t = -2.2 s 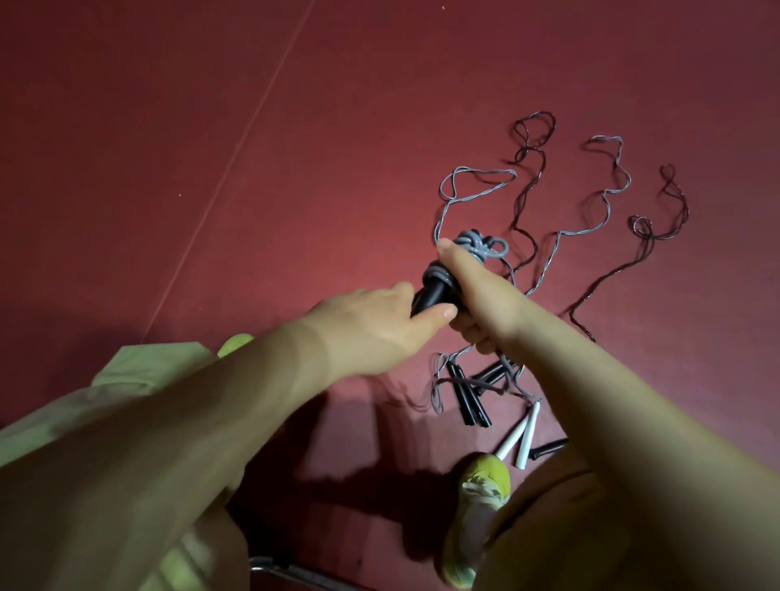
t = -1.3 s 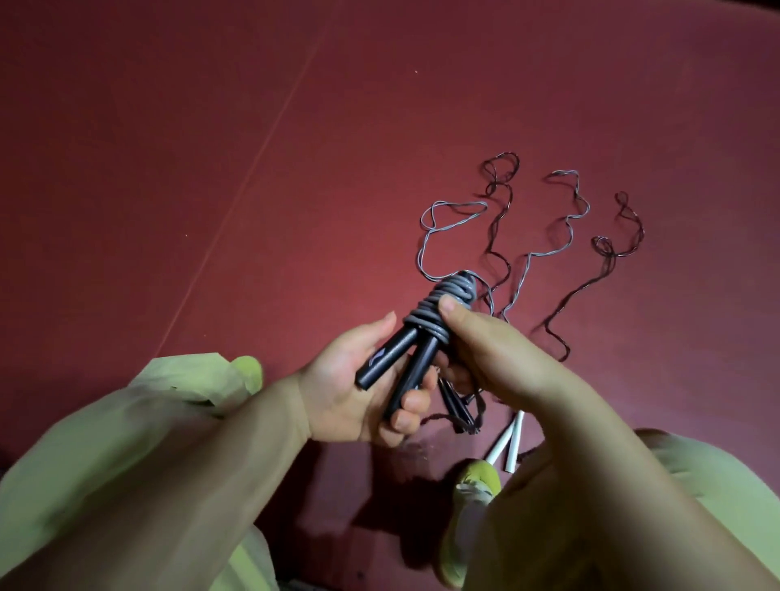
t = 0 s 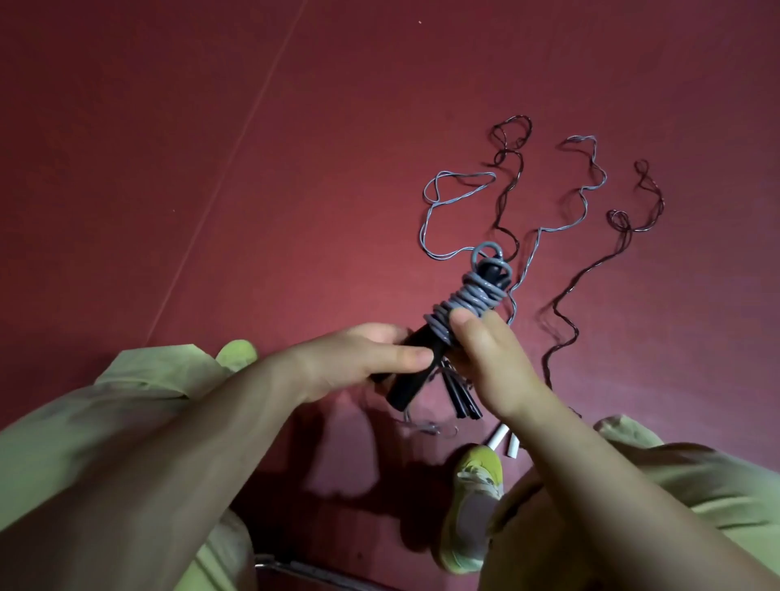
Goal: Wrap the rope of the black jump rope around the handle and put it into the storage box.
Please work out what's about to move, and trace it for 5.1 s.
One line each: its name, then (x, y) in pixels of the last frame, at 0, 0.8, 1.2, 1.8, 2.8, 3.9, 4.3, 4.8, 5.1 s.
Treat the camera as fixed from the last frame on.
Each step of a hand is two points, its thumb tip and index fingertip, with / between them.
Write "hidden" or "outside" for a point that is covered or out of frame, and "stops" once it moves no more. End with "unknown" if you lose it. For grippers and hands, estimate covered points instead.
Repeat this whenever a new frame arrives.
gray jump rope with black handles: (448, 319) (468, 322) (451, 314) (429, 328) (451, 328) (428, 336) (431, 341) (460, 316) (449, 318)
left hand: (432, 359)/(427, 365) (421, 309)/(490, 393) (423, 306)/(446, 385) (417, 317)/(417, 383) (447, 331)/(450, 378) (419, 325)/(409, 378) (425, 346)/(395, 365) (426, 297)/(484, 397) (421, 298)/(477, 385)
right hand: (448, 306)/(449, 341) (489, 310)/(423, 320) (459, 290)/(426, 320) (438, 309)/(451, 370) (458, 333)/(436, 337) (432, 318)/(422, 377) (430, 309)/(426, 368) (468, 296)/(432, 299) (458, 291)/(420, 308)

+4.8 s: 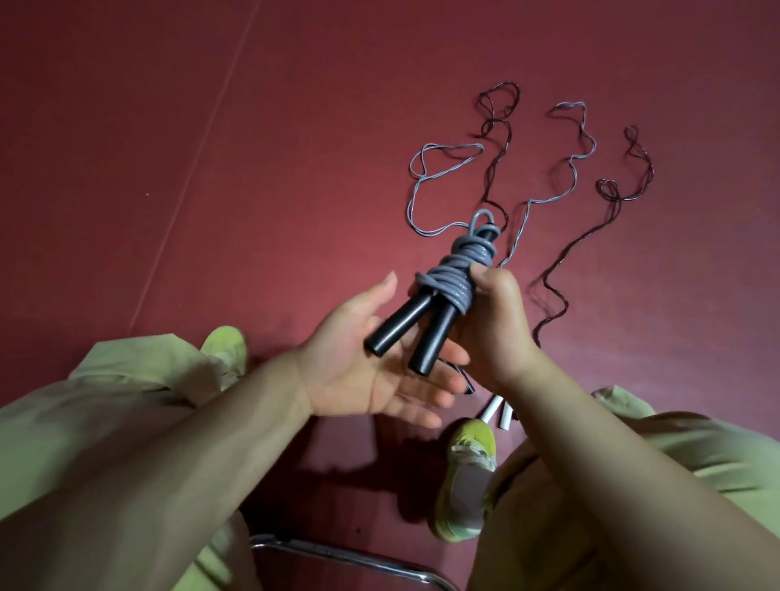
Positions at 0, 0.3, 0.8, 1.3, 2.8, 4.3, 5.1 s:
gray jump rope with black handles: (445, 290) (434, 293) (419, 299) (425, 309) (424, 291) (430, 307) (430, 295)
left hand: (408, 272)/(471, 372) (403, 273)/(463, 361) (400, 280)/(417, 357) (415, 299)/(402, 364) (419, 290)/(420, 361) (434, 355)/(398, 350) (414, 284)/(425, 364)
right hand: (452, 269)/(417, 275) (442, 264)/(404, 284) (431, 282)/(443, 330) (416, 280)/(420, 345) (429, 264)/(415, 335) (419, 285)/(446, 327) (434, 265)/(448, 327)

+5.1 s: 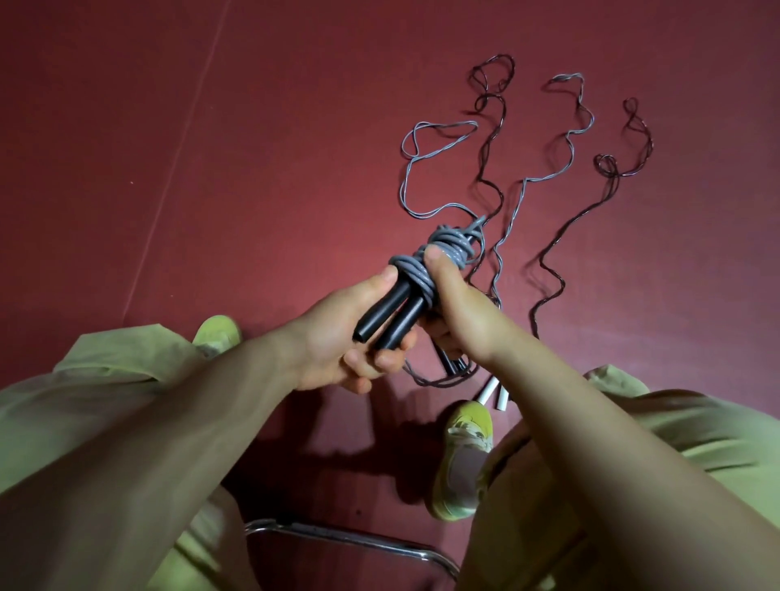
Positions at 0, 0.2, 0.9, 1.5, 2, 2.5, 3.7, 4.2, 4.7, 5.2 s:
gray jump rope with black handles: (416, 277) (413, 284) (431, 298) (421, 271) (413, 278) (419, 292) (418, 298) (412, 294) (400, 306) (374, 273)
left hand: (398, 265)/(412, 347) (405, 279)/(400, 346) (415, 328)/(462, 373) (404, 267)/(412, 343) (416, 293)/(403, 344) (419, 319)/(381, 345) (396, 260)/(423, 355) (424, 301)/(398, 339) (418, 331)/(415, 264) (387, 281)/(390, 259)
right hand: (420, 245)/(435, 309) (409, 254)/(420, 326) (432, 287)/(383, 312) (422, 244)/(402, 294) (424, 257)/(441, 309) (412, 266)/(441, 310) (418, 280)/(425, 310) (412, 264)/(434, 324) (404, 278)/(422, 332) (429, 281)/(437, 286)

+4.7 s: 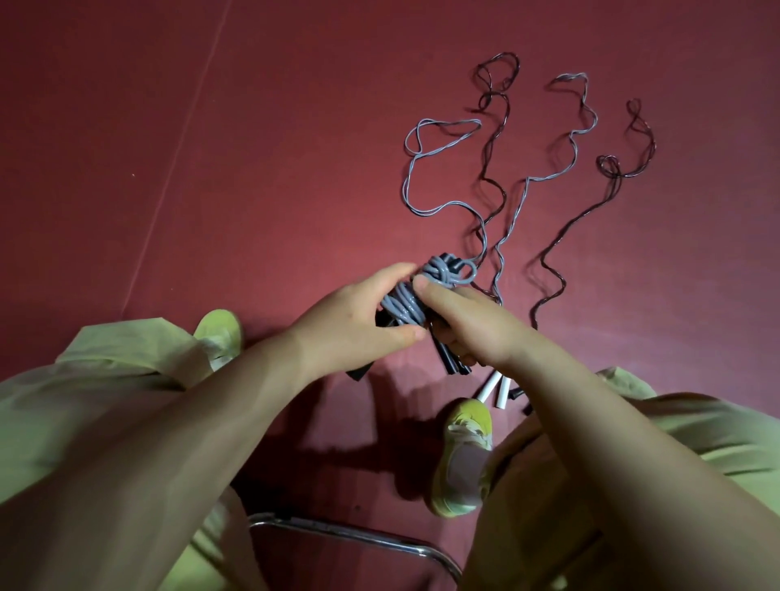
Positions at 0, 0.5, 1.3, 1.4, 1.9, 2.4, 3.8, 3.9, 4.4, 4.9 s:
gray jump rope with black handles: (407, 302) (381, 268) (390, 290) (392, 294) (400, 314) (397, 305) (401, 338) (406, 341) (401, 331) (398, 331)
left hand: (424, 327)/(422, 260) (395, 276)/(397, 254) (423, 312)/(408, 256) (428, 319)/(414, 271) (422, 291)/(428, 298) (417, 326)/(424, 261) (415, 365)/(447, 282) (417, 370)/(449, 284) (412, 355)/(440, 277) (415, 360)/(443, 275)
right hand: (411, 274)/(429, 328) (436, 278)/(444, 282) (432, 269)/(421, 257) (438, 263)/(427, 259) (440, 260)/(445, 260) (431, 267)/(439, 275) (421, 285)/(426, 304) (451, 286)/(429, 305) (456, 269)/(419, 286) (435, 278)/(440, 294)

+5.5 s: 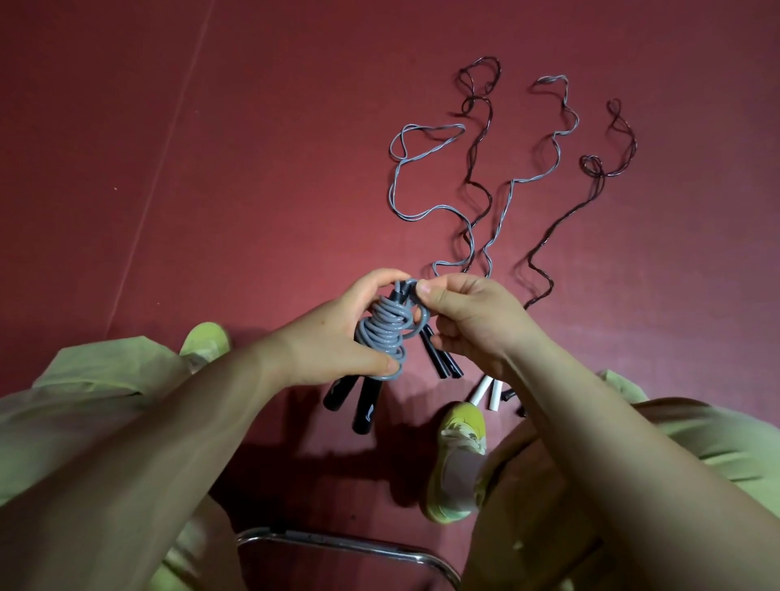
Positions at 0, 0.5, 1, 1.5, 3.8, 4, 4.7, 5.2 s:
gray jump rope with black handles: (381, 338) (385, 337) (389, 320) (400, 341) (765, 502) (682, 515) hidden hidden
left hand: (406, 368)/(427, 279) (411, 367)/(432, 273) (408, 345)/(406, 265) (420, 364)/(422, 283) outside (721, 498)/(682, 462) (763, 367)/(736, 338) (475, 272)/(468, 260)
right hand: (411, 283)/(413, 297) (412, 281)/(422, 300) (415, 277)/(411, 276) (436, 246)/(425, 283) (761, 487)/(702, 467) (698, 509)/(657, 505) (722, 402)/(697, 399) (534, 271)/(523, 279)

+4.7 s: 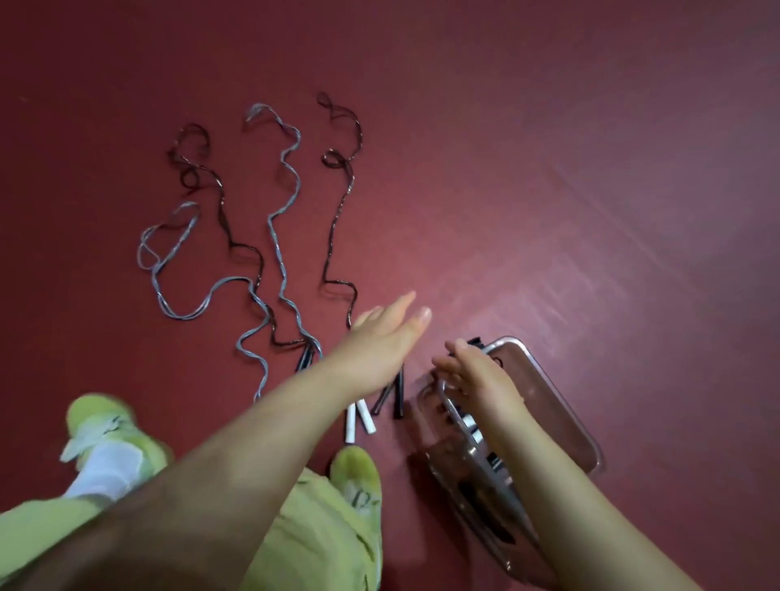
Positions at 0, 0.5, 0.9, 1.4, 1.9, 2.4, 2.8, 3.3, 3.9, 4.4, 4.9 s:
gray jump rope with black handles: (232, 280) (232, 280) (232, 280) (197, 409) (50, 465) outside outside outside outside outside outside
left hand: (417, 305)/(410, 282) (151, 386)/(163, 368) (200, 423)/(212, 420) (209, 442)/(207, 446) (157, 412)/(180, 416) outside outside outside (30, 536)/(49, 507) outside outside
right hand: (442, 341)/(431, 348) (187, 355)/(193, 364) (236, 390)/(247, 400) (254, 406)/(269, 408) (185, 392)/(185, 394) outside outside outside outside outside outside

